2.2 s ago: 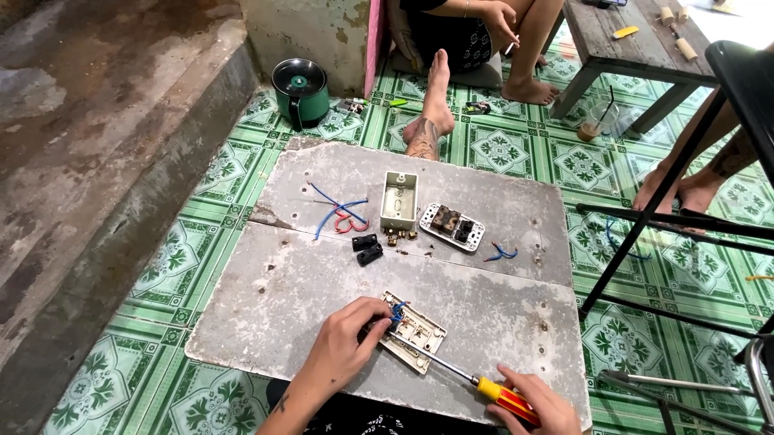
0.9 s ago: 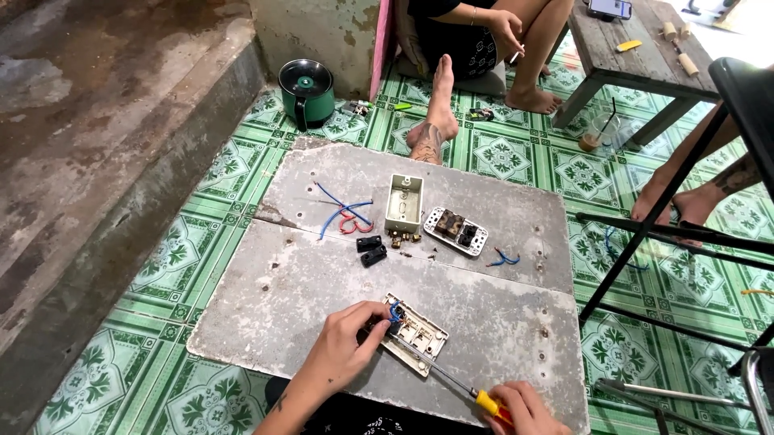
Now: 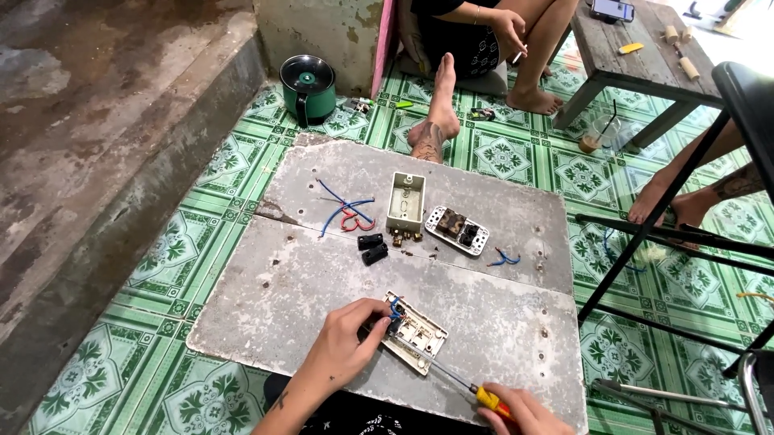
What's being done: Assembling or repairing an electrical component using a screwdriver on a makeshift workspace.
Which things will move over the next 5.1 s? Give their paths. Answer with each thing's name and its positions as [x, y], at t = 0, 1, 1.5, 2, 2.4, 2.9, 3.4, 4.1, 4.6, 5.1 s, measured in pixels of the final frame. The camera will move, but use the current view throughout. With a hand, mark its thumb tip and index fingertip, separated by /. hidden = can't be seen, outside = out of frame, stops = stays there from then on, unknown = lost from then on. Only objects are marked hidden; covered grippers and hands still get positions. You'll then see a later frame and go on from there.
short blue wire piece: [395, 308] [358, 235] [345, 220] stops
left hand: [387, 321]/[391, 312] [349, 245]/[349, 242] [370, 291]/[375, 268] [391, 343]/[401, 300] stops

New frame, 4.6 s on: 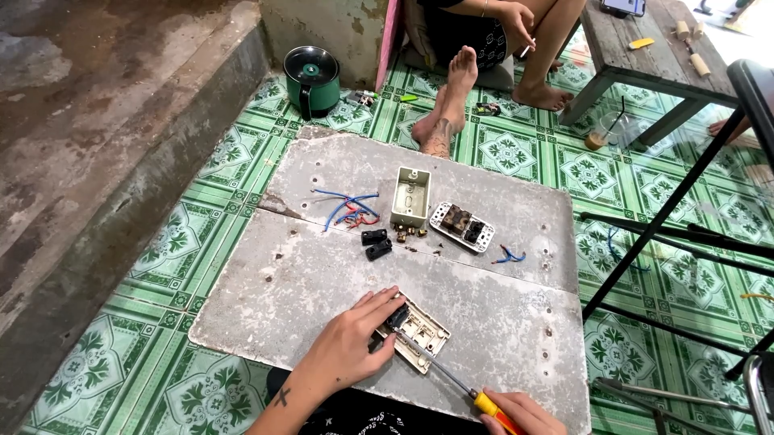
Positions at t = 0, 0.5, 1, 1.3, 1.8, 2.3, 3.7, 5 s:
yellow and red screwdriver: [467, 390] [468, 390] [468, 388] [467, 388] [468, 389] [466, 385] [467, 326] [487, 315]
cream switch plate with black module: [412, 332] [412, 332] [413, 332] [412, 332] [412, 333] [412, 329] [406, 302] [409, 311]
left hand: [395, 336]/[406, 293] [395, 335]/[406, 294] [395, 336]/[406, 294] [396, 335]/[407, 295] [398, 336]/[406, 295] [399, 333]/[404, 290] [401, 319]/[388, 271] [395, 315]/[392, 309]
right hand: [479, 416]/[480, 390] [483, 413]/[481, 394] [486, 412]/[481, 394] [485, 411]/[480, 392] [483, 418]/[481, 393] [487, 417]/[477, 390] [492, 343]/[492, 317] [505, 342]/[514, 319]

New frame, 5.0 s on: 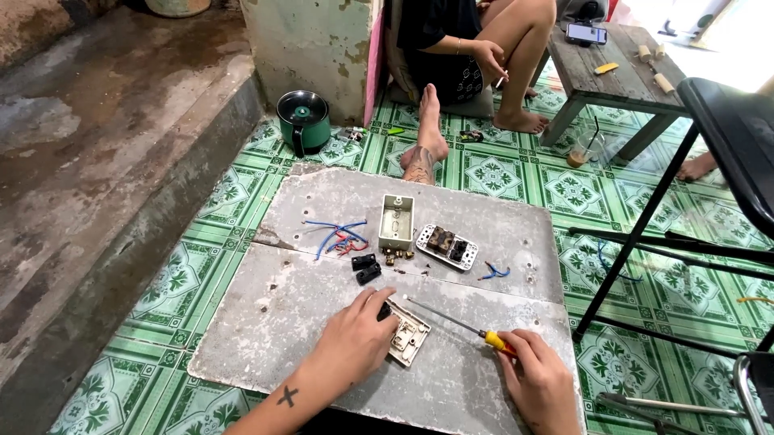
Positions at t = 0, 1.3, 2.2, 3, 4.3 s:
yellow and red screwdriver: [476, 331] [490, 323] [494, 329] [458, 375] [451, 373]
small black socket module: [363, 261] [347, 264] [320, 258] stops
small black socket module: [368, 274] [347, 282] [325, 275] stops
left hand: [386, 336]/[382, 330] [346, 293]/[345, 264] [382, 338]/[385, 296] [377, 321]/[391, 300] [375, 325]/[389, 301]
right hand: [495, 357]/[502, 334] [505, 354]/[512, 332] [505, 356]/[512, 338] [474, 400]/[475, 384] [474, 390]/[459, 375]

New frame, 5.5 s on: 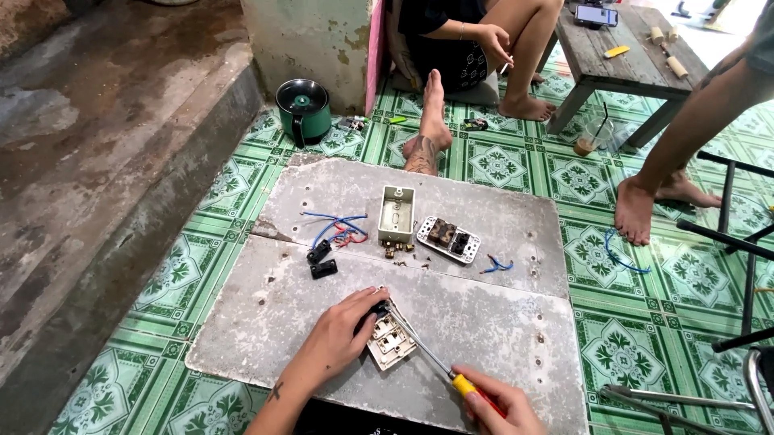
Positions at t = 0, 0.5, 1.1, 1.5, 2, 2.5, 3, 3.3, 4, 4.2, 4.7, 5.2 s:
yellow and red screwdriver: [449, 372] [446, 369] [449, 367] [453, 361] [459, 358] [470, 356] [449, 339] [441, 327] [448, 335] [447, 339] stops
left hand: [373, 318]/[388, 293] [374, 317]/[389, 293] [375, 317]/[389, 292] [376, 317]/[388, 288] [381, 349]/[394, 298] [382, 348]/[389, 299] [378, 347]/[381, 300] [377, 344]/[381, 301] [372, 344]/[381, 299] [378, 347]/[379, 300] [368, 347]/[381, 300] [371, 346]/[380, 299]
right hand: [467, 395]/[451, 370] [456, 395]/[451, 364] [472, 390]/[462, 366] [466, 387]/[468, 370] [484, 375]/[486, 363] [482, 378]/[514, 374] [458, 361]/[495, 345] [472, 351]/[502, 323] [496, 370]/[511, 325] [481, 371]/[542, 336] [483, 375]/[537, 345] [479, 370]/[505, 344]

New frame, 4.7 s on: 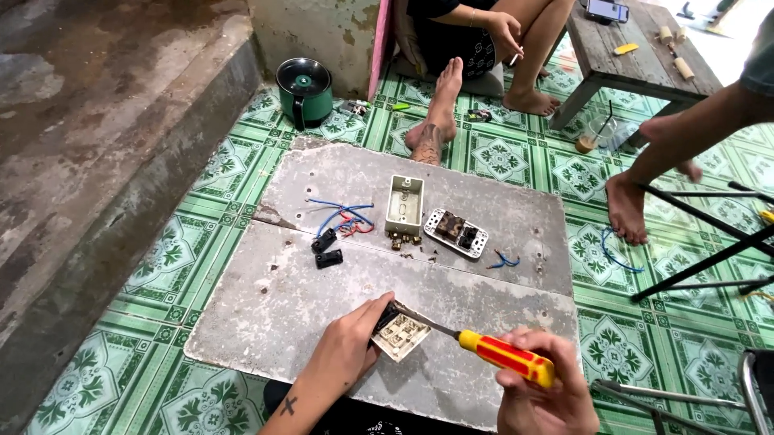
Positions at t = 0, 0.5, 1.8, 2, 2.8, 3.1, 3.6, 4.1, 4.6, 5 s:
yellow and red screwdriver: [473, 341] [472, 343] [474, 342] [476, 340] [480, 342] [482, 340] [483, 340] [512, 337] [479, 323] [460, 320]
cream switch plate with black module: [398, 330] [400, 330] [399, 332] [401, 333] [402, 337] [403, 338] [402, 338] [404, 338] [409, 342] [413, 343]
left hand: [374, 339]/[391, 292] [377, 339]/[389, 292] [374, 341]/[390, 291] [382, 342]/[390, 292] [387, 335]/[393, 296] [388, 335]/[393, 296] [391, 336]/[393, 296] [388, 335]/[393, 294] [397, 360]/[401, 302] [405, 381]/[407, 298]
right hand: [504, 375]/[565, 348] [500, 370]/[529, 344] [516, 381]/[553, 362] [531, 377]/[560, 359] [532, 391]/[561, 360] [538, 377]/[561, 354] [531, 367]/[569, 351] [561, 362]/[607, 353] [509, 356]/[506, 340] [464, 337]/[467, 317]

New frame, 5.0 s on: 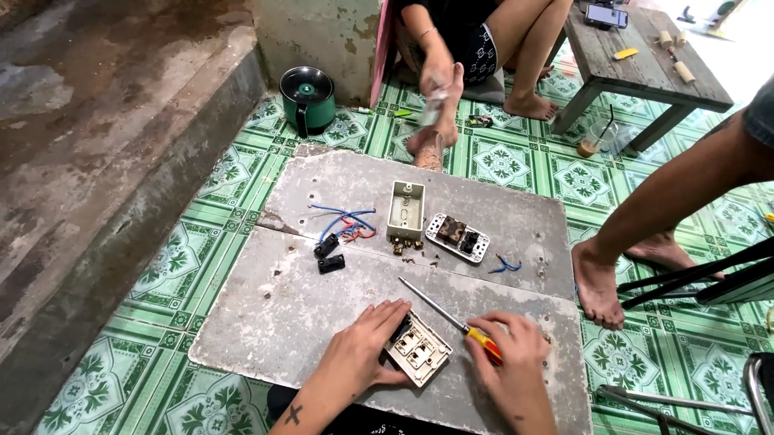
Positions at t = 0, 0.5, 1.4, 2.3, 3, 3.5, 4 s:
yellow and red screwdriver: [461, 325] [461, 332] [461, 332] [475, 338] [545, 387] [480, 381] [528, 373]
left hand: [407, 386]/[409, 304] [412, 383]/[403, 305] [411, 363]/[398, 316] [410, 356]/[405, 305] [426, 356]/[416, 318] [383, 347]/[399, 361] [440, 383]/[455, 368]
right hand: [466, 342]/[468, 322] [410, 325]/[414, 320] [435, 259]/[435, 259] [495, 373]/[494, 344] [587, 424]/[582, 393] [541, 382]/[535, 379] [557, 365]/[557, 341]

